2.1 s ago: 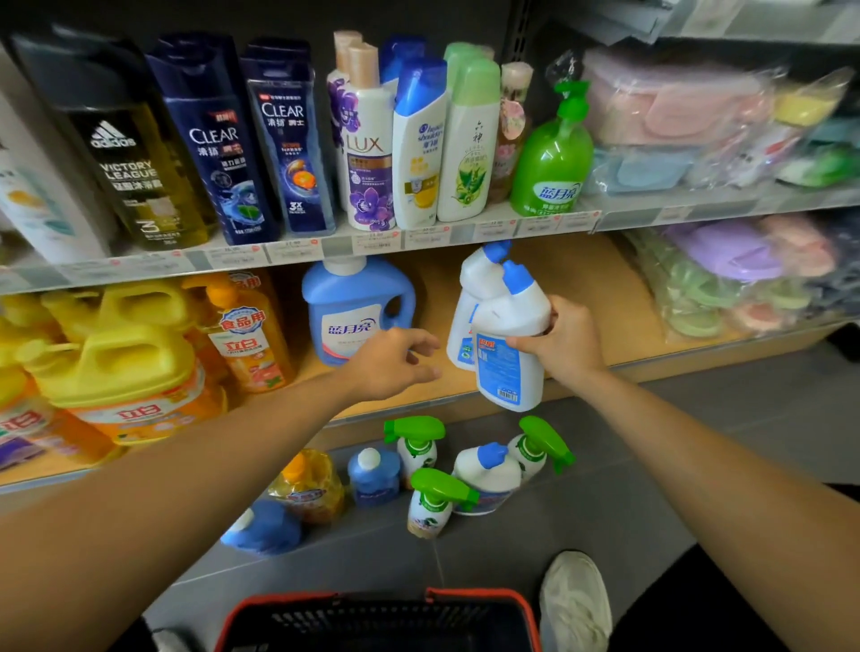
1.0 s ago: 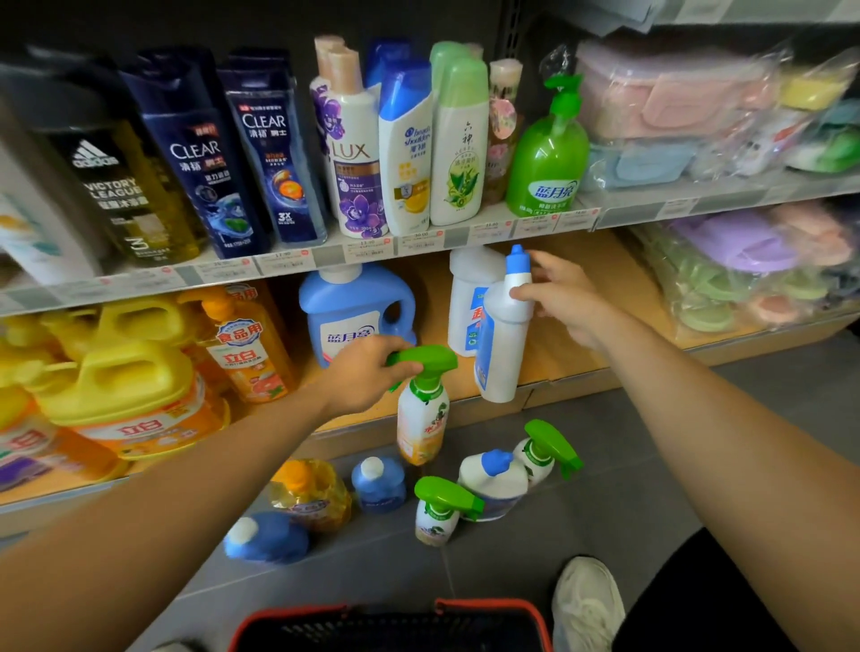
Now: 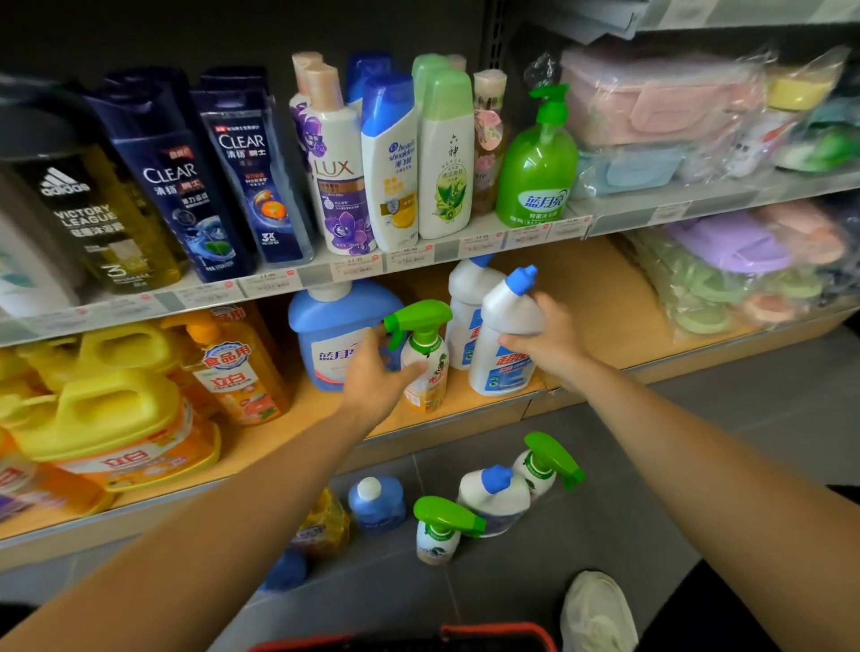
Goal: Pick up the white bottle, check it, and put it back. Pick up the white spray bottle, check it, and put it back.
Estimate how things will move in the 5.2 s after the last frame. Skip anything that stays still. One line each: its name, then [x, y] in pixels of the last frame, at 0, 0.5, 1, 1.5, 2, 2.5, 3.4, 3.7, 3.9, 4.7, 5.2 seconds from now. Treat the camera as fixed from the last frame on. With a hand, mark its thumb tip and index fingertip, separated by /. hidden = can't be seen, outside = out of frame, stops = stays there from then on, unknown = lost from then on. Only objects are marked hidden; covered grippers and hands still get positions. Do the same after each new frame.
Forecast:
white cleaner bottle with blue angled cap: [507, 339] [500, 335] [505, 320] [508, 320] [492, 317] [500, 299] stops
white cleaner bottle with blue angled cap: [493, 500] [493, 500] [493, 500] [493, 500] [493, 500] [493, 500] [479, 388] [504, 340] [519, 347] [510, 340] [539, 326]
white spray bottle with green trigger: [425, 358] [427, 339] [453, 314] [434, 302] stops
white spray bottle with green trigger: [438, 534] [438, 534] [438, 534] [438, 534] [438, 534] [441, 537] [410, 541] [424, 491] [441, 439] [459, 342] [453, 331]
left hand: [424, 362]/[394, 334] [439, 363]/[404, 341] [461, 345]/[429, 321] [433, 328]/[418, 316] [456, 409]/[455, 397] [442, 545]/[457, 500] [420, 514]/[413, 492] [427, 451]/[418, 441] [436, 402]/[434, 386] [442, 332]/[422, 303] [453, 357]/[424, 355]
right hand: [498, 340]/[516, 296] [502, 337]/[517, 296] [511, 324]/[530, 289] [514, 328]/[527, 290] [497, 313]/[518, 275] [483, 461]/[482, 429] [504, 333]/[514, 325] [517, 293]/[519, 279] [522, 298]/[523, 283] [498, 346]/[521, 298] [523, 338]/[546, 285]

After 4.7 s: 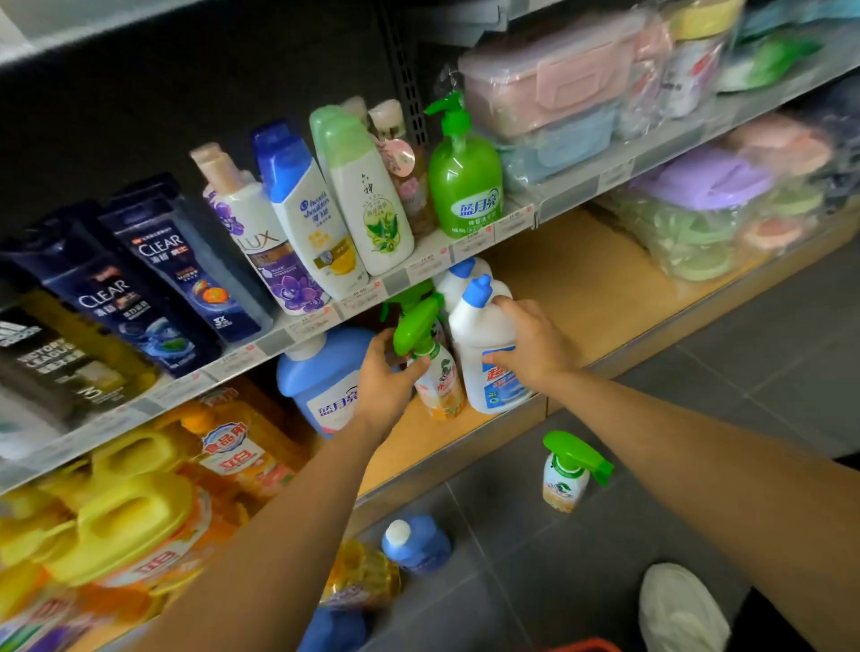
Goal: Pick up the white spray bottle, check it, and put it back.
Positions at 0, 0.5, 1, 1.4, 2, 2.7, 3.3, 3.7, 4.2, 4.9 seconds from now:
white cleaner bottle with blue angled cap: [489, 350] [511, 328] [514, 329] [512, 337] [512, 337] [512, 337] [512, 337] [512, 337] [505, 334] [516, 327]
white spray bottle with green trigger: [435, 367] [432, 357] [431, 346] [438, 352] [439, 361] [440, 353] [407, 331] stops
white spray bottle with green trigger: [568, 473] [568, 473] [568, 473] [568, 473] [551, 485] [542, 498] [519, 440] [463, 381] [449, 367] [444, 357]
left hand: [424, 358]/[399, 335] [449, 377]/[421, 383] [442, 373]/[422, 363] [447, 379]/[402, 344] [450, 384]/[418, 345] [458, 372]/[419, 343] [445, 420]/[430, 387] [487, 425]/[459, 387] [471, 405]/[439, 380] [364, 518]/[359, 501]
right hand: [484, 357]/[494, 302] [509, 341]/[516, 282] [513, 340]/[534, 279] [540, 414]/[552, 399] [546, 445]/[547, 447] [553, 494]/[539, 453] [507, 394]/[500, 384] [447, 341]/[437, 328] [496, 339]/[496, 274] [452, 456]/[443, 393]

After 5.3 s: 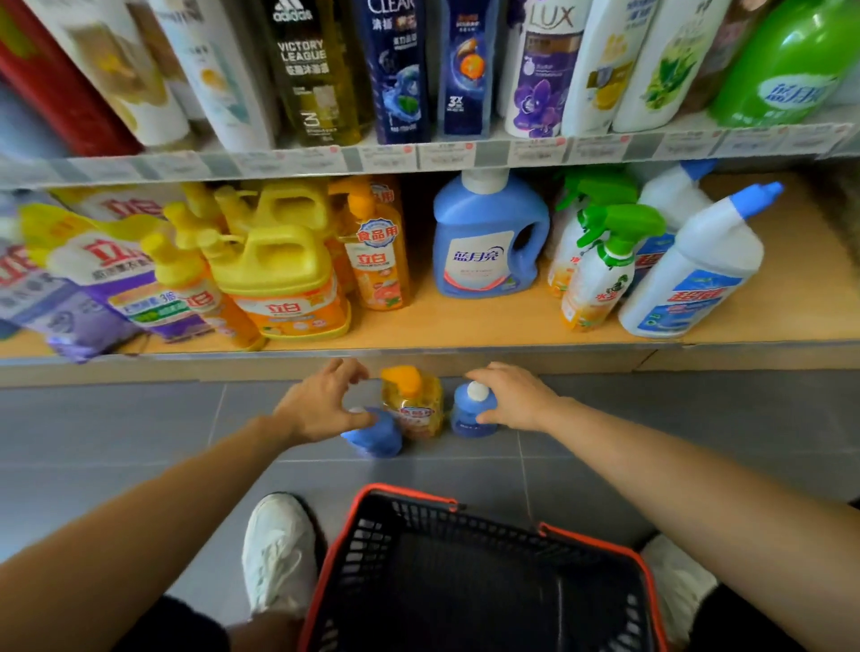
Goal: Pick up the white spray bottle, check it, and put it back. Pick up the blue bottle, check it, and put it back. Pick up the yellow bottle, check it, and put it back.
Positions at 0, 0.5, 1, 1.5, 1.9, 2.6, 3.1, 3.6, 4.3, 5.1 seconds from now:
small blue bottle with white cap: [474, 410] [489, 399] [527, 290] [549, 289] [545, 289] [537, 299] [540, 296] [551, 288] stops
small blue bottle with white cap: [374, 433] [377, 430] [387, 422] [459, 285] [486, 286] [488, 282] [488, 282] [487, 279] [497, 275] [497, 275]
yellow dish soap pump bottle: [413, 402] [413, 402] [413, 402] [413, 402] [413, 402] [421, 403] [467, 412] [472, 421] stops
yellow dish soap pump bottle: [378, 249] [378, 249] [378, 249] [378, 249] [378, 249] [378, 249] [378, 249] [382, 245] [378, 267] [419, 312]
left hand: [379, 418]/[365, 384] [365, 434]/[360, 409] [378, 409]/[376, 382] [454, 257]/[443, 237] [490, 261]/[483, 237] [418, 389]/[420, 367] [457, 400]/[465, 376] [407, 290]/[361, 212] [367, 343]/[389, 299] [438, 356]/[411, 250]
right hand: [477, 420]/[470, 374] [498, 376]/[510, 367] [551, 270]/[553, 264] [565, 264]/[559, 237] [556, 268]/[555, 240] [517, 285]/[517, 241] [517, 285]/[517, 239] [486, 274]/[495, 240] [360, 248]/[350, 221] [471, 147]/[465, 123]

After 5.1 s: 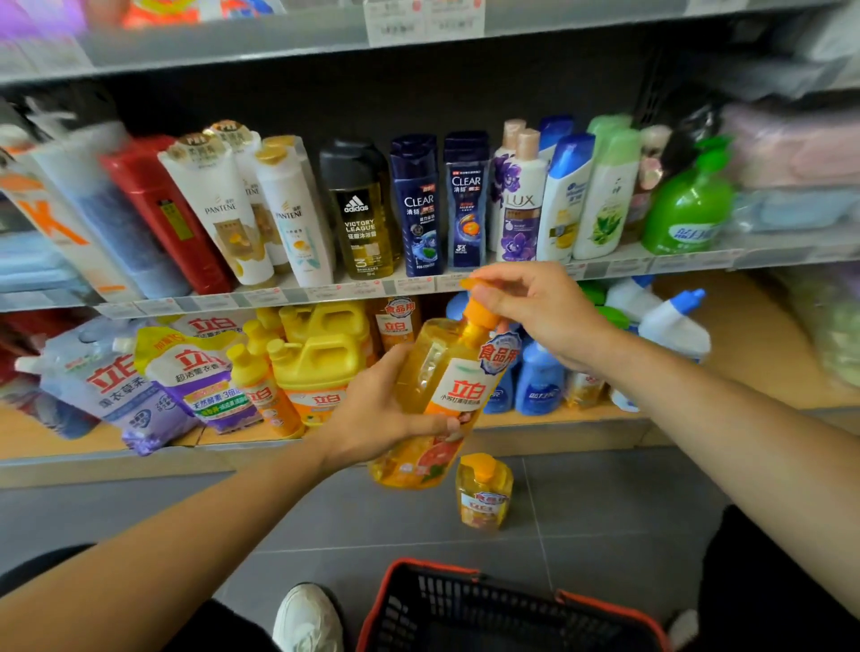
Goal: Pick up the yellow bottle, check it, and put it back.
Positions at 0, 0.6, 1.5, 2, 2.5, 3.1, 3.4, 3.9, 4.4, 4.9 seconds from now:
yellow dish soap pump bottle: [441, 397] [512, 495] [537, 493] [533, 497] [532, 492] [577, 493] [606, 535] [562, 519] [503, 464] [492, 487]
left hand: [458, 426]/[433, 352] [521, 475]/[472, 396] [520, 475]/[471, 389] [526, 484]/[483, 403] [521, 486]/[476, 401] [519, 477]/[497, 415] [514, 486]/[515, 425] [521, 484]/[502, 416] [454, 385]/[445, 360] [441, 392]/[418, 412]
right hand: [471, 289]/[467, 275] [519, 370]/[521, 352] [534, 370]/[532, 352] [545, 357]/[553, 324] [546, 357]/[540, 353] [548, 361]/[544, 338] [564, 376]/[537, 337] [545, 368]/[547, 329] [480, 471]/[475, 429] [506, 422]/[527, 368]

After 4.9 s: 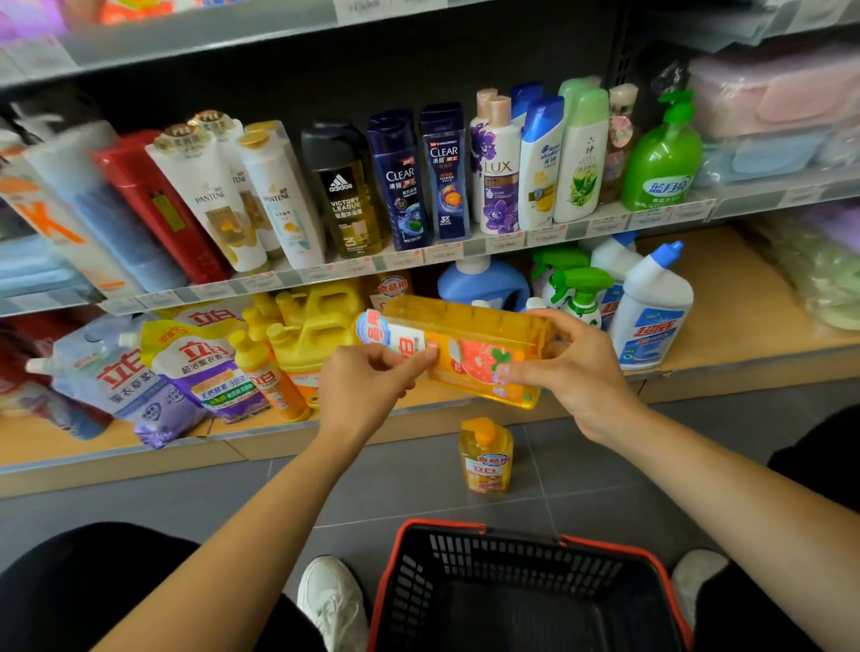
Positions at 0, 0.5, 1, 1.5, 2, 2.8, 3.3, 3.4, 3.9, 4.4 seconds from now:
yellow dish soap pump bottle: [454, 350] [471, 399] [452, 375] [465, 377] [464, 379] [409, 383] [372, 396] [389, 408] [429, 480] [443, 482]
left hand: [434, 350]/[414, 373] [482, 447]/[477, 365] [467, 420]/[441, 344] [471, 427]/[444, 348] [477, 423]/[446, 346] [416, 369]/[394, 352] [349, 384]/[357, 387] [352, 398]/[368, 404] [369, 431]/[372, 434] [345, 371]/[339, 331]
right hand: [496, 373]/[513, 321] [479, 416]/[472, 333] [494, 390]/[477, 356] [505, 361]/[525, 347] [494, 369]/[485, 331] [487, 455]/[472, 420] [449, 455]/[442, 450] [425, 431]/[424, 428] [416, 458]/[432, 463] [442, 440]/[435, 424]

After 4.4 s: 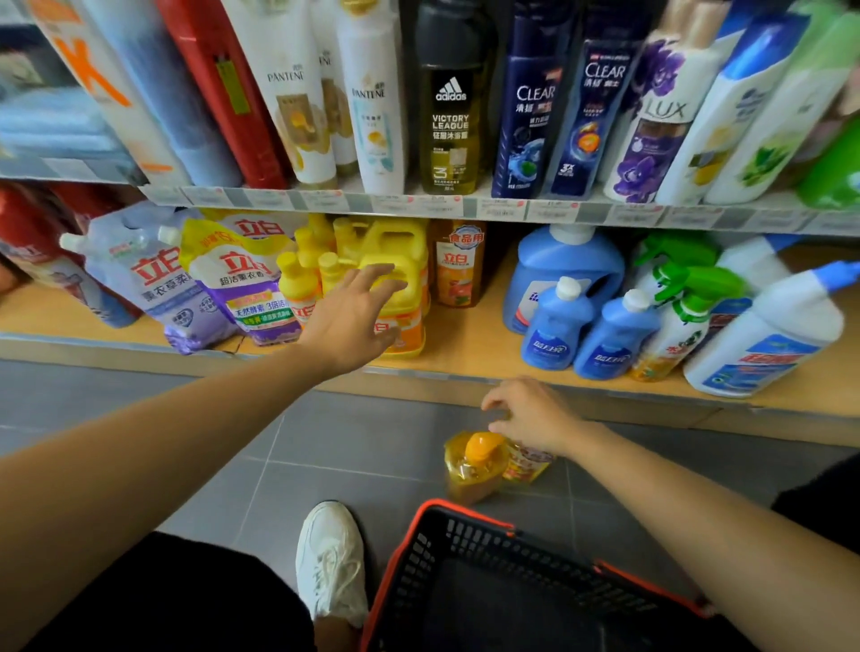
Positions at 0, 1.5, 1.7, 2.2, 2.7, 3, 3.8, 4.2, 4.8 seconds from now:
yellow dish soap pump bottle: [460, 263] [451, 273] [453, 294] [506, 337] [584, 489] [577, 476] [590, 509] [566, 461] [591, 454]
left hand: [400, 327]/[402, 280] [411, 310]/[393, 251] [409, 313]/[395, 253] [440, 279]/[437, 255] [555, 428]/[558, 397] [566, 429]/[561, 423] [563, 400]/[578, 338] [578, 396]/[583, 333] [587, 355]/[575, 299]
right hand: [488, 426]/[482, 406] [438, 279]/[470, 237] [448, 310]/[467, 258] [505, 363]/[496, 276] [564, 493]/[547, 385] [561, 493]/[560, 386] [595, 475]/[569, 385] [573, 449]/[577, 361] [531, 452]/[576, 341]

